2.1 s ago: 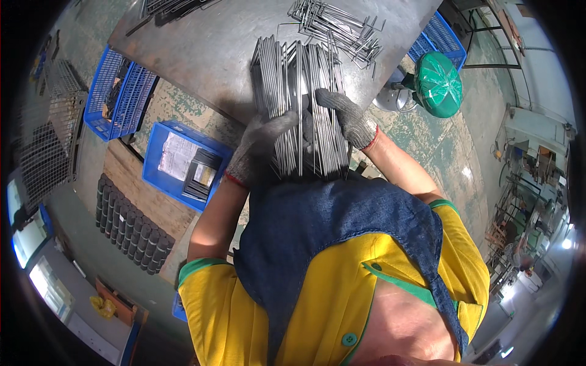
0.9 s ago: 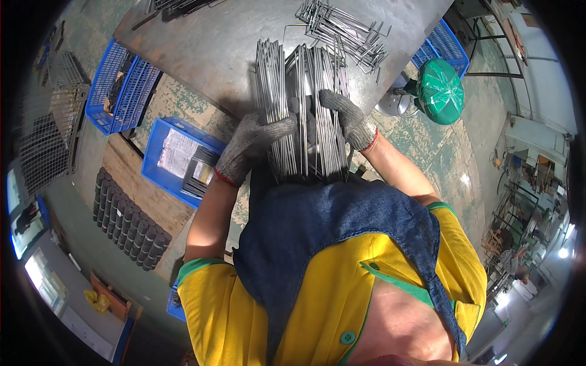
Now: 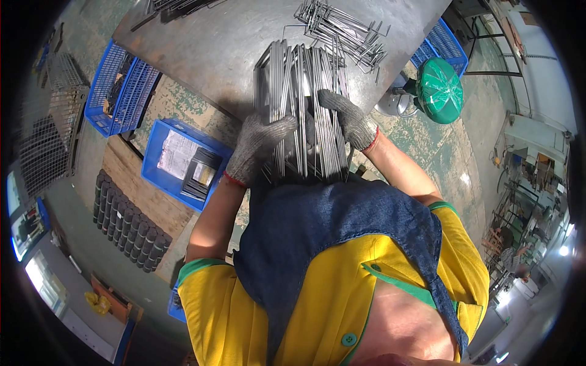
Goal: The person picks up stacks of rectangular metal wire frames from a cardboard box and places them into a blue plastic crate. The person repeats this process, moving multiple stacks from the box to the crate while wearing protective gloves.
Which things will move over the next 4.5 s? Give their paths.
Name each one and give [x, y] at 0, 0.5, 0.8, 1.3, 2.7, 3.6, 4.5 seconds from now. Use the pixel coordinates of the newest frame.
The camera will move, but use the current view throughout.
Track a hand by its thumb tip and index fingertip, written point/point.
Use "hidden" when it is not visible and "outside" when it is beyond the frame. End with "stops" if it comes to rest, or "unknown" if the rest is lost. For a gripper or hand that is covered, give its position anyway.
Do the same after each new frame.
left hand: [286, 129]/[292, 117] [279, 128]/[286, 123] [280, 128]/[290, 119] [288, 132]/[286, 120] [292, 121]/[289, 118] [291, 116]/[290, 117] [280, 125]/[290, 116]
right hand: [323, 102]/[312, 99] [323, 103]/[311, 100] [322, 117]/[313, 98] [321, 102]/[311, 95] [330, 76]/[307, 82] [328, 78]/[310, 82] [325, 81]/[309, 86]

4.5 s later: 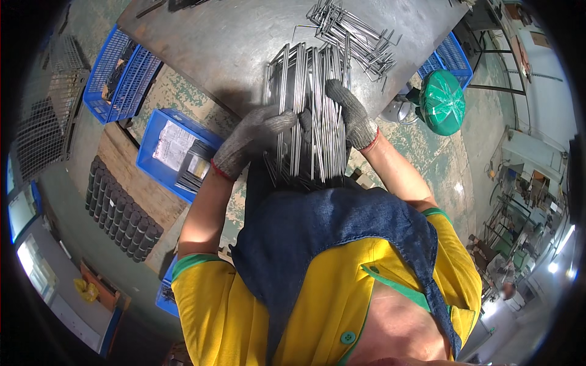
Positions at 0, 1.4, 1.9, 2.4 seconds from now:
stack of rectangular metal wire frames: [308, 114] [312, 115] [261, 165] [176, 208]
single rectangular metal wire frame: hidden [262, 90] [215, 214] [187, 238]
left hand: [283, 129]/[293, 120] [286, 106]/[279, 107] [203, 201]/[208, 197] [181, 240]/[184, 238]
right hand: [331, 86]/[314, 90] [347, 77]/[303, 77] [276, 136]/[246, 140] [170, 205]/[180, 209]

